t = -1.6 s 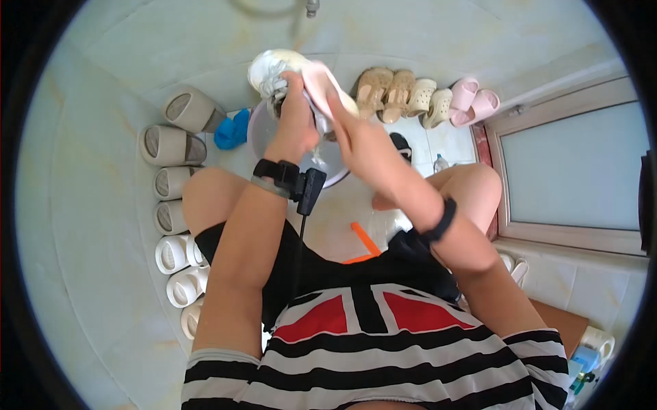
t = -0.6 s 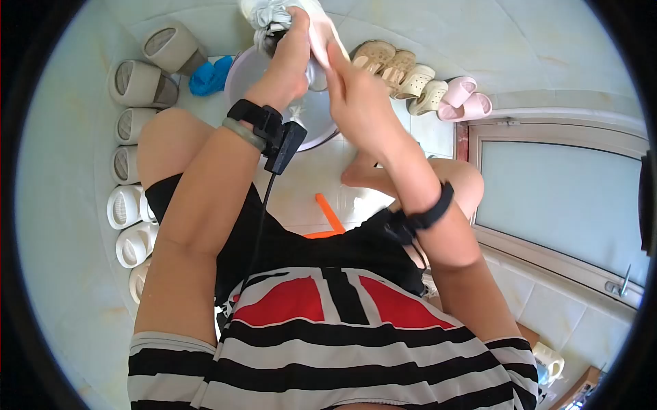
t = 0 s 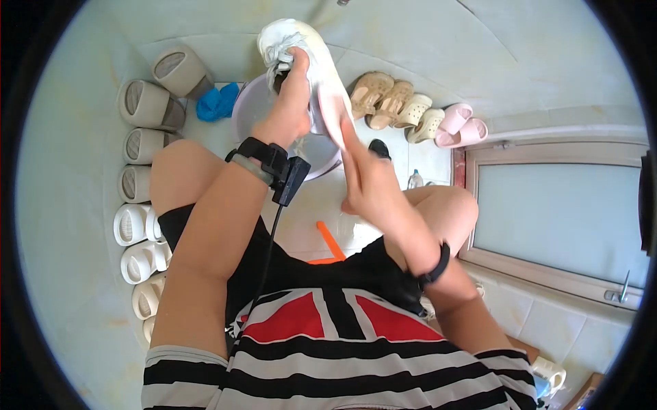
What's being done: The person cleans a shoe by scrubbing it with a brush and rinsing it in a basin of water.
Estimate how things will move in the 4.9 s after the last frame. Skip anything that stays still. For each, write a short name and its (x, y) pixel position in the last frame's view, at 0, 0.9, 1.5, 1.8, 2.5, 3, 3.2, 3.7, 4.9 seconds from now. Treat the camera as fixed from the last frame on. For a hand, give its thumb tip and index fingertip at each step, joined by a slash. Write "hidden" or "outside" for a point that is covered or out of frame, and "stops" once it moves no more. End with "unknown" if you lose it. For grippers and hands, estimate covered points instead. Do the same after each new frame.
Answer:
white sneaker: (306, 70) (344, 100) (339, 88) (348, 92) (352, 81) (361, 60) (335, 55) (359, 64) (338, 65)
pink scrub brush: (339, 118) (387, 70) (395, 88) (408, 79) (410, 39) (356, 45) (351, 92) (349, 45) (345, 104)
left hand: (296, 42)/(325, 56) (343, 74)/(355, 81) (321, 50)/(343, 60) (339, 44)/(363, 61) (333, 35)/(365, 52) (308, 14)/(361, 31) (290, 17)/(349, 31) (309, 18)/(361, 44) (288, 21)/(352, 46)
right hand: (346, 135)/(345, 100) (399, 100)/(397, 70) (384, 120)/(404, 84) (381, 107)/(410, 69) (396, 77)/(412, 47) (364, 98)/(368, 54) (357, 142)/(361, 102) (356, 88)/(359, 44) (353, 151)/(355, 107)

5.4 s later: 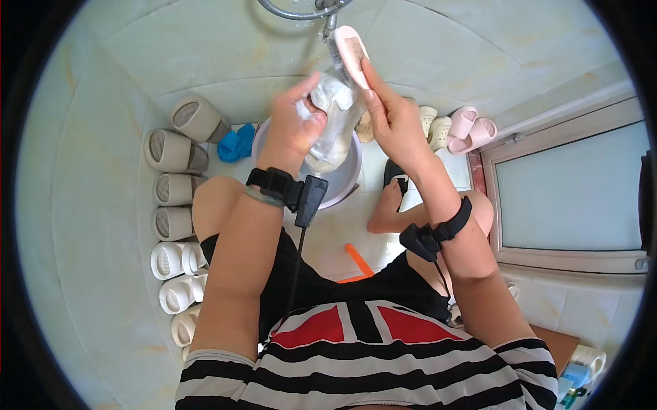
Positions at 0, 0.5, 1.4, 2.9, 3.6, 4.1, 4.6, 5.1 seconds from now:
white sneaker: (334, 115) (330, 111) (340, 97) (339, 121) (334, 125) (333, 120) (334, 112) (342, 135)
pink scrub brush: (356, 64) (336, 91) (348, 128) (390, 101) (337, 91) (337, 103) (344, 124) (342, 78)
left hand: (314, 91)/(323, 61) (312, 79)/(303, 66) (281, 69)/(338, 75) (290, 67)/(336, 75) (287, 75)/(333, 78) (284, 76)/(336, 77) (284, 74)/(333, 73) (299, 69)/(347, 77)
right hand: (368, 92)/(366, 64) (346, 128)/(346, 88) (361, 164)/(358, 126) (392, 123)/(401, 98) (341, 117)/(346, 79) (343, 134)/(348, 89) (353, 165)/(356, 116) (348, 111)/(357, 66)

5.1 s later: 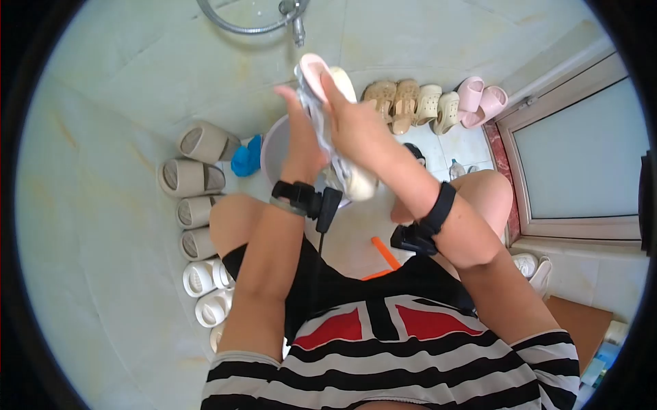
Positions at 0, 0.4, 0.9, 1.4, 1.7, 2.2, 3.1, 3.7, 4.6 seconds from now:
white sneaker: (335, 138) (352, 157) (320, 135) (353, 143) (353, 145) (346, 142) (345, 126) (323, 165) (325, 166)
pink scrub brush: (320, 82) (350, 56) (369, 88) (388, 96) (386, 100) (391, 115) (394, 159) (358, 162) (338, 153)
left hand: (274, 85)/(329, 78) (352, 104)/(344, 100) (360, 149)/(363, 148) (356, 143)/(345, 136) (345, 144)/(336, 135) (333, 115)/(333, 113) (305, 94)/(296, 87) (298, 136)/(318, 136) (308, 144)/(318, 144)
right hand: (335, 114)/(332, 67) (355, 74)/(366, 39) (374, 110)/(373, 75) (388, 129)/(391, 83) (378, 139)/(390, 92) (386, 142)/(400, 105) (375, 136)/(373, 138) (351, 152)/(341, 150) (350, 157)/(344, 153)

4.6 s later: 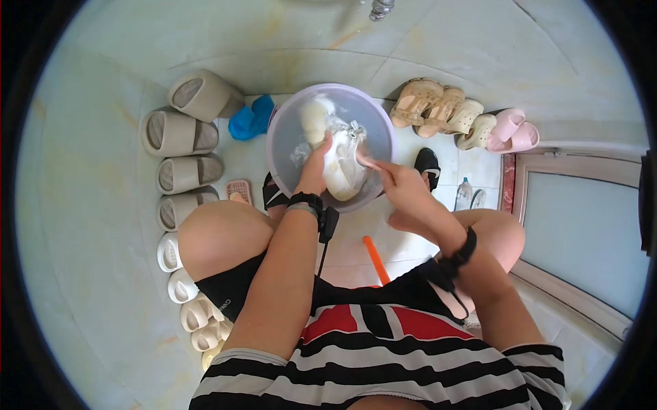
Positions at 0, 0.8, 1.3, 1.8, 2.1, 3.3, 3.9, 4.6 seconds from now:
white sneaker: (343, 162) (329, 147) (326, 145) (339, 158) (333, 153) (334, 145) (344, 149) (338, 144)
pink scrub brush: (368, 161) (339, 138) (345, 124) (325, 101) (341, 135) (370, 165) (338, 130) (378, 159)
left hand: (330, 132)/(340, 133) (332, 152)/(332, 147) (343, 154)/(335, 146) (351, 152)/(326, 133) (338, 155)/(330, 141) (339, 157)/(337, 153) (344, 160)/(341, 152) (338, 143)/(332, 148)
right hand: (381, 171)/(374, 162) (343, 147)/(340, 133) (347, 151)/(350, 132) (341, 127)/(334, 106) (364, 160)/(355, 139) (390, 187)/(382, 169) (356, 150)/(347, 133) (396, 182)/(389, 169)

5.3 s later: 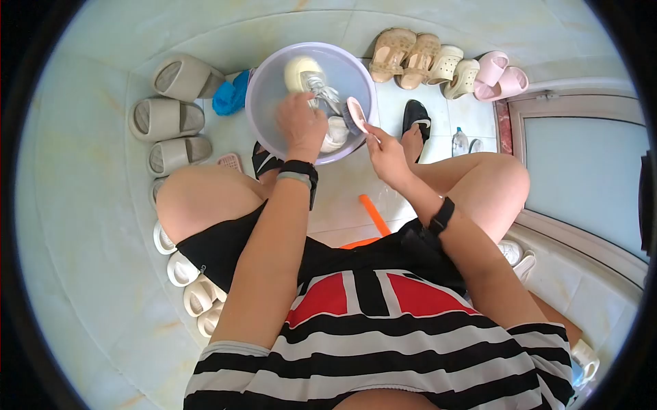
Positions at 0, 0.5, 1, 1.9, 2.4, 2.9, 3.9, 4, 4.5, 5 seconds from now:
white sneaker: (320, 100) (315, 95) (313, 89) (321, 87) (320, 99) (313, 103) (323, 101) (323, 101) (329, 105) (324, 101)
pink scrub brush: (360, 119) (348, 110) (364, 114) (355, 104) (367, 86) (322, 74) (330, 74) (330, 73) (331, 74) (340, 70)
left hand: (320, 106)/(307, 93) (334, 126)/(323, 121) (343, 87)/(343, 93) (339, 87)/(342, 97) (331, 106)/(328, 107) (312, 114)/(315, 99) (314, 108)/(322, 94) (314, 110)/(318, 94) (324, 106)/(321, 96) (311, 81)/(310, 84)
right hand: (368, 134)/(364, 124) (357, 119)/(351, 118) (363, 146)/(366, 121) (353, 127)/(361, 106) (375, 104)/(370, 95) (333, 104)/(332, 75) (348, 100)/(339, 75) (346, 99)/(337, 74) (343, 98)/(335, 75) (346, 96)/(349, 74)

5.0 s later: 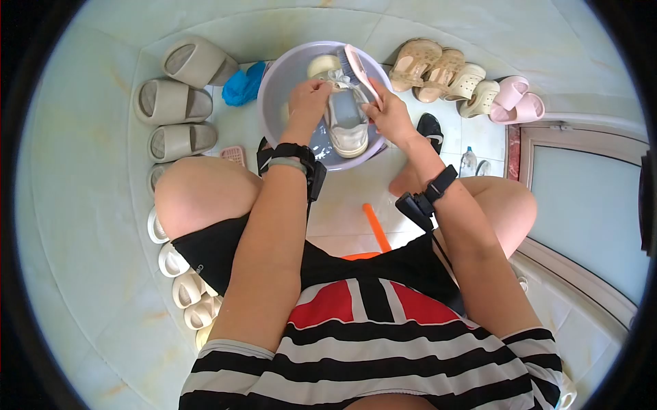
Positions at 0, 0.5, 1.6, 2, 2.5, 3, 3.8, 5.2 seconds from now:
white sneaker: (341, 107) (335, 105) (324, 113) (324, 116) (318, 108) (329, 113) (328, 108) (336, 127)
pink scrub brush: (362, 76) (353, 115) (362, 125) (349, 111) (347, 120) (351, 118) (355, 111) (366, 127)
left hand: (330, 83)/(328, 86) (327, 83)/(324, 86) (285, 90)/(316, 85) (295, 88)/(323, 88) (288, 85)/(315, 84) (308, 88)/(319, 92) (313, 87)/(317, 88) (330, 108)/(341, 119)
right hand: (365, 105)/(370, 81) (371, 127)/(369, 120) (364, 118)/(362, 127) (341, 112)/(339, 112) (350, 120)/(344, 120) (351, 116)/(352, 113) (349, 113)/(347, 107) (384, 141)/(364, 130)

